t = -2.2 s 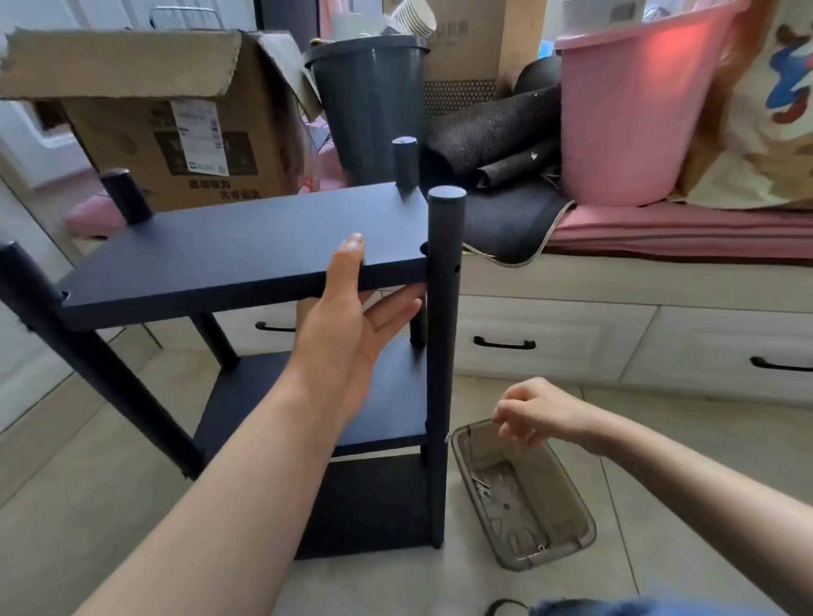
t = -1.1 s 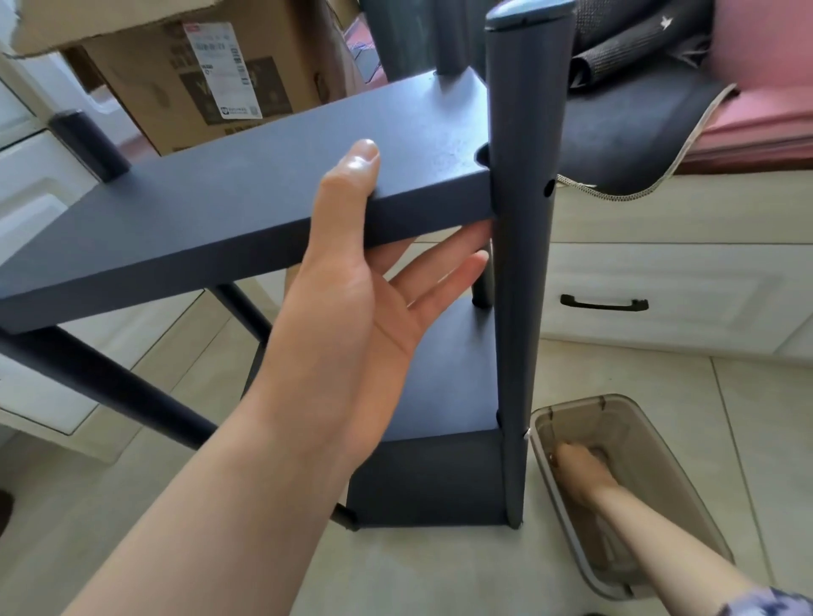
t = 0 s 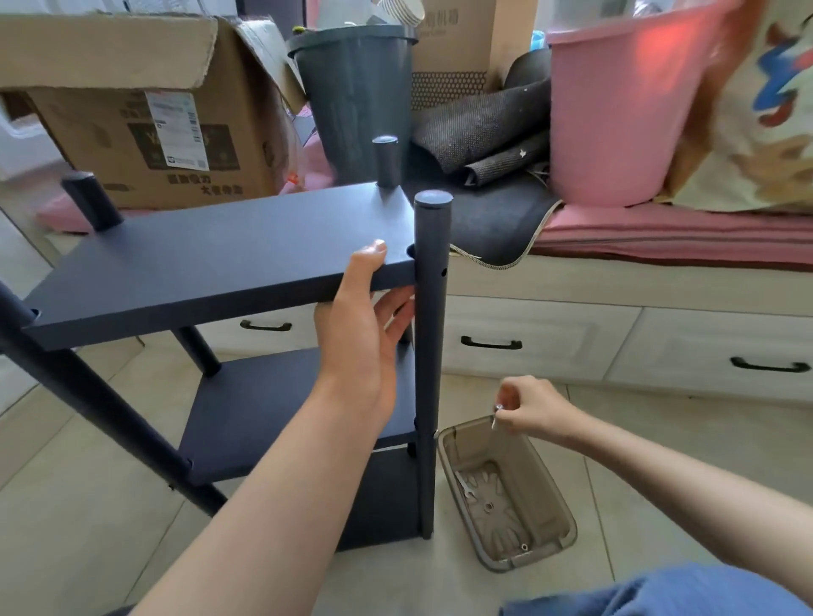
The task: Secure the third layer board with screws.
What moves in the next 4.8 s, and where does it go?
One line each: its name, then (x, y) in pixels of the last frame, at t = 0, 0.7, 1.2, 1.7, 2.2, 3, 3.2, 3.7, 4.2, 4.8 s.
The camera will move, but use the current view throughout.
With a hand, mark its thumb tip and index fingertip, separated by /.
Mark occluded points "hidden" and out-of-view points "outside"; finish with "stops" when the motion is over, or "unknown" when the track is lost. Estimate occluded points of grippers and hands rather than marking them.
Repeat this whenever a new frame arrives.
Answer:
black three-tier shelf rack: (248, 337) (239, 336) (228, 342) (230, 345) stops
long silver screw: (494, 418) (480, 260) (446, 301) (464, 302) (463, 310) (459, 306) (458, 305) (455, 302) hidden hidden
left hand: (386, 248)/(385, 253) (392, 241)/(389, 249) (402, 272)/(413, 277) (407, 276)/(429, 284) (405, 282)/(425, 286) (404, 281)/(431, 289) (404, 279)/(427, 289) (403, 279)/(428, 293) (402, 280)/(434, 293) (404, 281)/(438, 300)
right hand: (501, 417)/(501, 416) (497, 287)/(502, 285) (460, 324)/(471, 322) (476, 322)/(495, 324) (473, 324)/(487, 330) (449, 307)/(469, 311) (447, 301)/(472, 311) (454, 312)/(465, 312) (451, 309)/(463, 311) (446, 303)/(463, 303)

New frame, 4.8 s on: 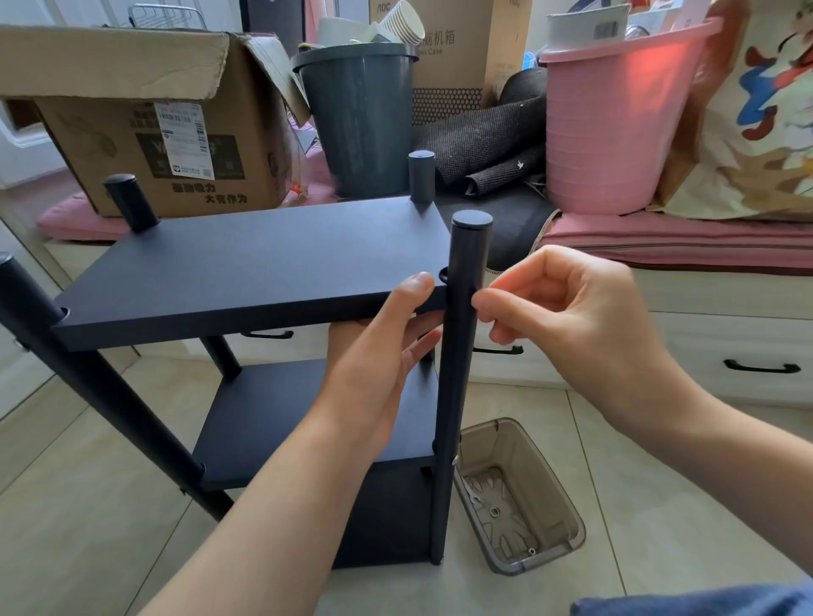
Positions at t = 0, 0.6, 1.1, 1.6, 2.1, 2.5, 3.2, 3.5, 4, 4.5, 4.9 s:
left hand: (431, 278)/(472, 292) (426, 281)/(473, 295) (427, 283)/(469, 297) (427, 283)/(451, 278) (430, 277)/(463, 281) (431, 274)/(454, 270) (431, 272)/(456, 272) (430, 274)/(461, 278) (431, 274)/(459, 280) (430, 264)/(456, 264) (431, 273)/(465, 275)
right hand: (473, 298)/(489, 298) (471, 308)/(487, 304) (476, 302)/(484, 301) (478, 298)/(483, 301) (475, 296)/(480, 300) (473, 296)/(477, 302) (476, 295)/(484, 322) (474, 290)/(482, 323) (477, 285)/(484, 322) (470, 292)/(485, 316) (473, 290)/(478, 328)

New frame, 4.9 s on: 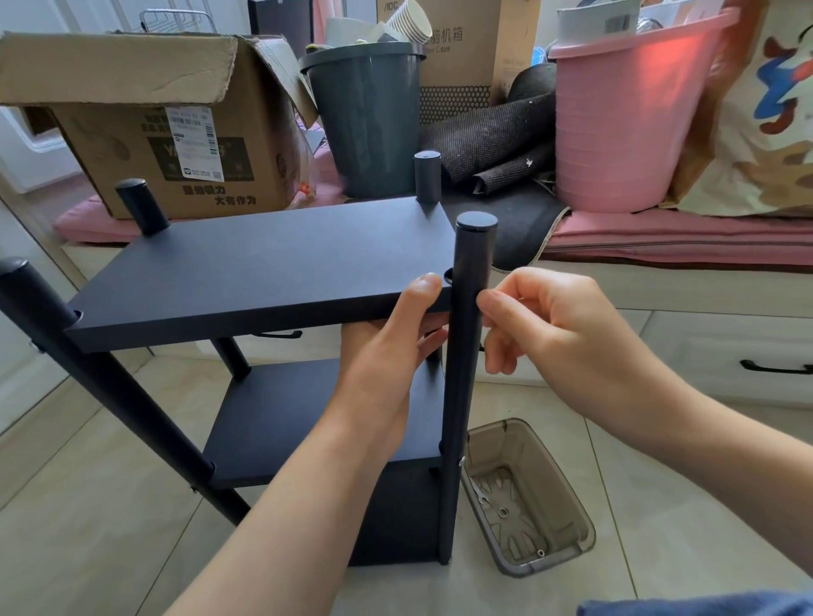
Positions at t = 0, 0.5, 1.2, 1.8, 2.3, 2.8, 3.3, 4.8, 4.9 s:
black three-tier shelf rack: (273, 345) (275, 345) (274, 343) (275, 342) (255, 346) (174, 369) (134, 379) (189, 350) (192, 348)
left hand: (436, 275)/(470, 278) (439, 272)/(467, 272) (459, 288)/(465, 277) (458, 302)/(452, 283) (400, 306)/(419, 306) (213, 375)/(285, 365) (253, 421)/(188, 299) (275, 358)/(247, 252) (271, 357)/(244, 253)
right hand: (479, 292)/(483, 330) (476, 294)/(488, 323) (474, 297)/(491, 313) (469, 304)/(486, 325) (415, 331)/(453, 357) (232, 431)/(318, 281) (186, 425)/(236, 295) (245, 282)/(224, 289) (247, 285)/(230, 299)

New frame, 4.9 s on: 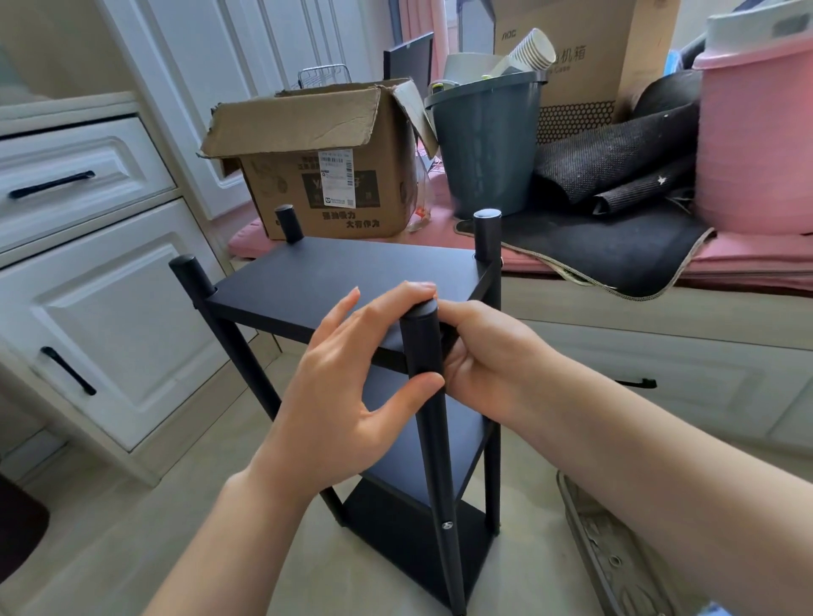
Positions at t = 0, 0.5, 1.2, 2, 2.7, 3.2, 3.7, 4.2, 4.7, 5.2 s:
black three-tier shelf rack: (368, 356) (376, 357) (401, 357) (475, 355) (468, 362) (455, 357) (408, 345) (391, 352) (403, 353) (409, 353)
small silver nut: outside outside outside outside (625, 556) (596, 513) (474, 346) (403, 360) hidden hidden
left hand: (436, 369)/(423, 283) (435, 367)/(419, 289) (446, 363)/(426, 280) (472, 345)/(449, 271) (471, 340)/(447, 269) (474, 339)/(455, 267) (468, 347)/(448, 270) (392, 365)/(384, 287) (391, 353)/(384, 285) (390, 353)/(382, 283)
right hand: (405, 305)/(387, 315) (410, 313)/(393, 331) (487, 305)/(457, 326) (633, 556)/(633, 565) (623, 572)/(619, 567) (614, 518)/(624, 525) (474, 338)/(468, 343) (402, 359)/(396, 366) (382, 340)/(359, 333) (382, 329)/(365, 324)

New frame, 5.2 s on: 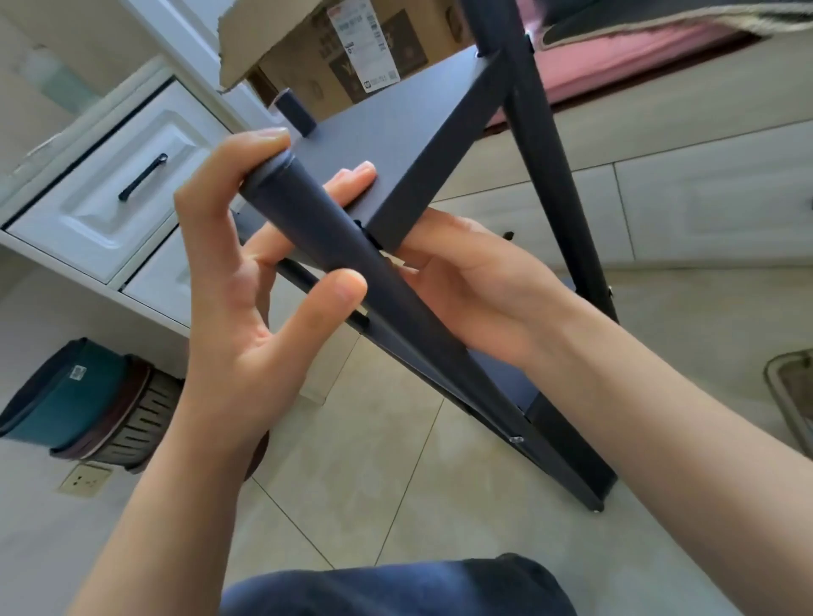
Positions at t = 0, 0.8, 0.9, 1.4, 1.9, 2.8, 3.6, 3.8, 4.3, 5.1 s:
black three-tier shelf rack: (394, 260) (392, 237) (392, 238) (385, 232) (384, 234) (392, 219) (401, 223) stops
small silver nut: hidden (397, 254) hidden hidden hidden (427, 233) hidden hidden hidden hidden
left hand: (366, 268)/(297, 155) (362, 264)/(292, 149) (362, 261)/(290, 143) (362, 255)/(290, 135) (366, 253)/(297, 130) (367, 242)/(298, 122) (375, 242)/(303, 127) (375, 243)/(310, 135) (375, 245)/(311, 126) (374, 242)/(308, 124)
right hand: (383, 230)/(358, 229) (397, 250)/(373, 245) (421, 250)/(406, 255) (361, 122)/(424, 234) (371, 182)/(409, 248) (439, 245)/(402, 251) (406, 231)/(385, 218) (400, 224)/(372, 216) (386, 219)/(372, 214) (377, 224)/(361, 224)

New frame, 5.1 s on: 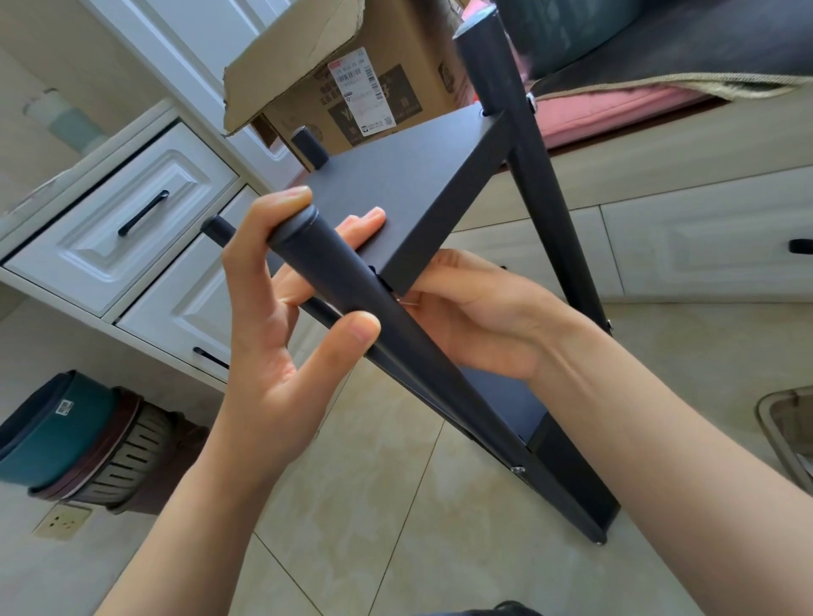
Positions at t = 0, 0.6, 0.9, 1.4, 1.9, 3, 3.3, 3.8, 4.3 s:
black three-tier shelf rack: (400, 283) (401, 284) (399, 281) (401, 280) (400, 281) (400, 282) (399, 281) (382, 300) (389, 317)
left hand: (374, 304)/(313, 200) (371, 306)/(309, 203) (375, 305)/(315, 203) (375, 305)/(316, 204) (375, 305)/(314, 201) (377, 296)/(318, 194) (380, 296)/(320, 192) (387, 296)/(336, 188) (453, 275)/(394, 140)
right hand: (375, 279)/(360, 280) (375, 277)/(351, 279) (370, 275)/(353, 279) (372, 272)/(361, 281) (378, 275)/(365, 284) (378, 272)/(357, 273) (392, 268)/(374, 267) (398, 263)/(372, 272) (491, 273)/(439, 266)

